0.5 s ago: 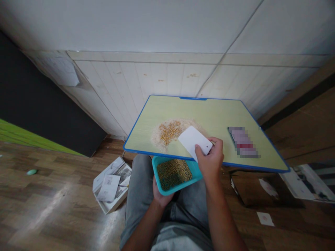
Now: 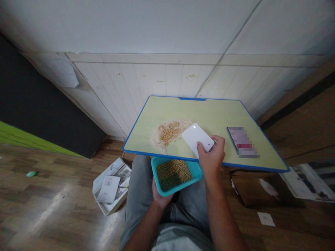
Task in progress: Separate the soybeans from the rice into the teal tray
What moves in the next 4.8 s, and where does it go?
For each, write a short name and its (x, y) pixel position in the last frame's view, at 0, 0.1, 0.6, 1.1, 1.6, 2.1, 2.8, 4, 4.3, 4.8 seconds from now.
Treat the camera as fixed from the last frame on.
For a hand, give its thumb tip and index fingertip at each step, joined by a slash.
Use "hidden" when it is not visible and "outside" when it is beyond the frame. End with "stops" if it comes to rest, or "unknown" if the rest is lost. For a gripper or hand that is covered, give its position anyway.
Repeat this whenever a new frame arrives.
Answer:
white plastic card: (197, 139) (197, 138) (198, 135) (193, 137) (196, 136) (195, 134) (196, 133) (198, 129) (196, 132) (197, 136)
right hand: (199, 143)/(208, 138) (199, 142)/(209, 138) (199, 139)/(209, 135) (195, 140)/(202, 137) (198, 139)/(203, 135) (198, 139)/(203, 134) (199, 138)/(211, 131) (204, 135)/(217, 126) (203, 136)/(211, 126) (205, 137)/(208, 126)

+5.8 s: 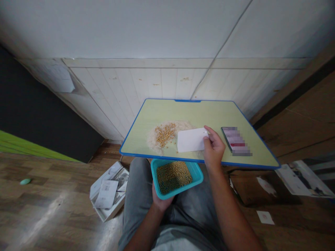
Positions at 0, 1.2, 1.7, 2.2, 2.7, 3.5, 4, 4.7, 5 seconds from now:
white plastic card: (192, 140) (188, 142) (191, 135) (186, 136) (181, 138) (180, 142) (178, 141) (185, 136) (187, 134)
left hand: (160, 174)/(166, 172) (159, 174)/(164, 171) (159, 174)/(165, 171) (158, 172)/(164, 169) (158, 173)/(164, 165) stops
right hand: (204, 137)/(203, 128) (197, 138)/(198, 130) (199, 135)/(203, 125) (194, 137)/(197, 127) (189, 140)/(190, 129) (188, 141)/(189, 131) (186, 142)/(187, 131) (193, 137)/(196, 127) (195, 136)/(200, 125)

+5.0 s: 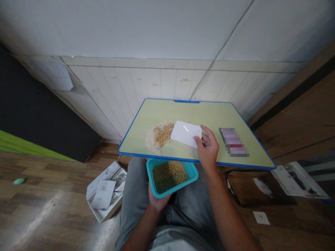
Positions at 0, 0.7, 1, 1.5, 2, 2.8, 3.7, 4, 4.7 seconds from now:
white plastic card: (186, 134) (184, 136) (184, 135) (179, 139) (178, 144) (188, 136) (190, 136) (191, 135) (193, 132)
right hand: (194, 136)/(199, 126) (191, 137)/(195, 127) (192, 137)/(195, 127) (187, 140)/(189, 130) (186, 142)/(188, 132) (194, 139)/(202, 131) (196, 139)/(203, 133) (196, 138)/(204, 133) (199, 135)/(209, 132)

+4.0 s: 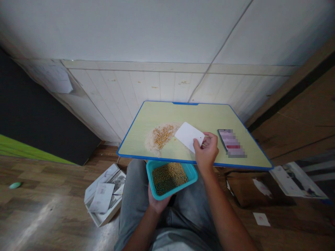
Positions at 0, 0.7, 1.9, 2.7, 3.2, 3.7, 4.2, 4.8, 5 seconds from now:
white plastic card: (189, 137) (191, 134) (188, 124) (183, 129) (183, 126) (181, 126) (179, 130) (178, 130) (177, 132)
right hand: (195, 140)/(202, 135) (197, 137)/(207, 133) (195, 123)/(194, 114) (190, 127)/(189, 119) (190, 126)/(189, 118) (188, 127)/(188, 119) (186, 128)/(185, 120) stops

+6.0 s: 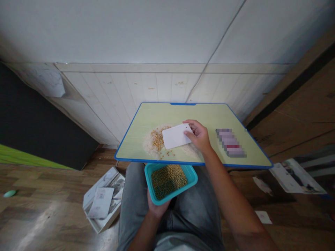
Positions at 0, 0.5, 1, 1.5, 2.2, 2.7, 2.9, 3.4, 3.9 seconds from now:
white plastic card: (177, 136) (175, 138) (178, 143) (181, 151) (192, 150) (187, 151) (181, 149) (176, 151) (179, 152)
right hand: (183, 132)/(182, 123) (180, 134)/(179, 126) (183, 139)/(183, 131) (189, 149)/(191, 142) (200, 149)/(205, 144) (195, 150)/(199, 144) (189, 149)/(190, 143) (185, 150)/(185, 143) (188, 151)/(188, 144)

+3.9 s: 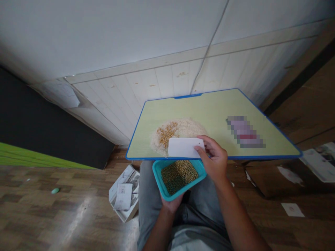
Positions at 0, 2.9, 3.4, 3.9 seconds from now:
white plastic card: (186, 148) (192, 132) (191, 135) (189, 135)
right hand: (195, 146)/(195, 139) (200, 133)/(200, 125) (198, 135)/(200, 127) (197, 136)/(198, 128)

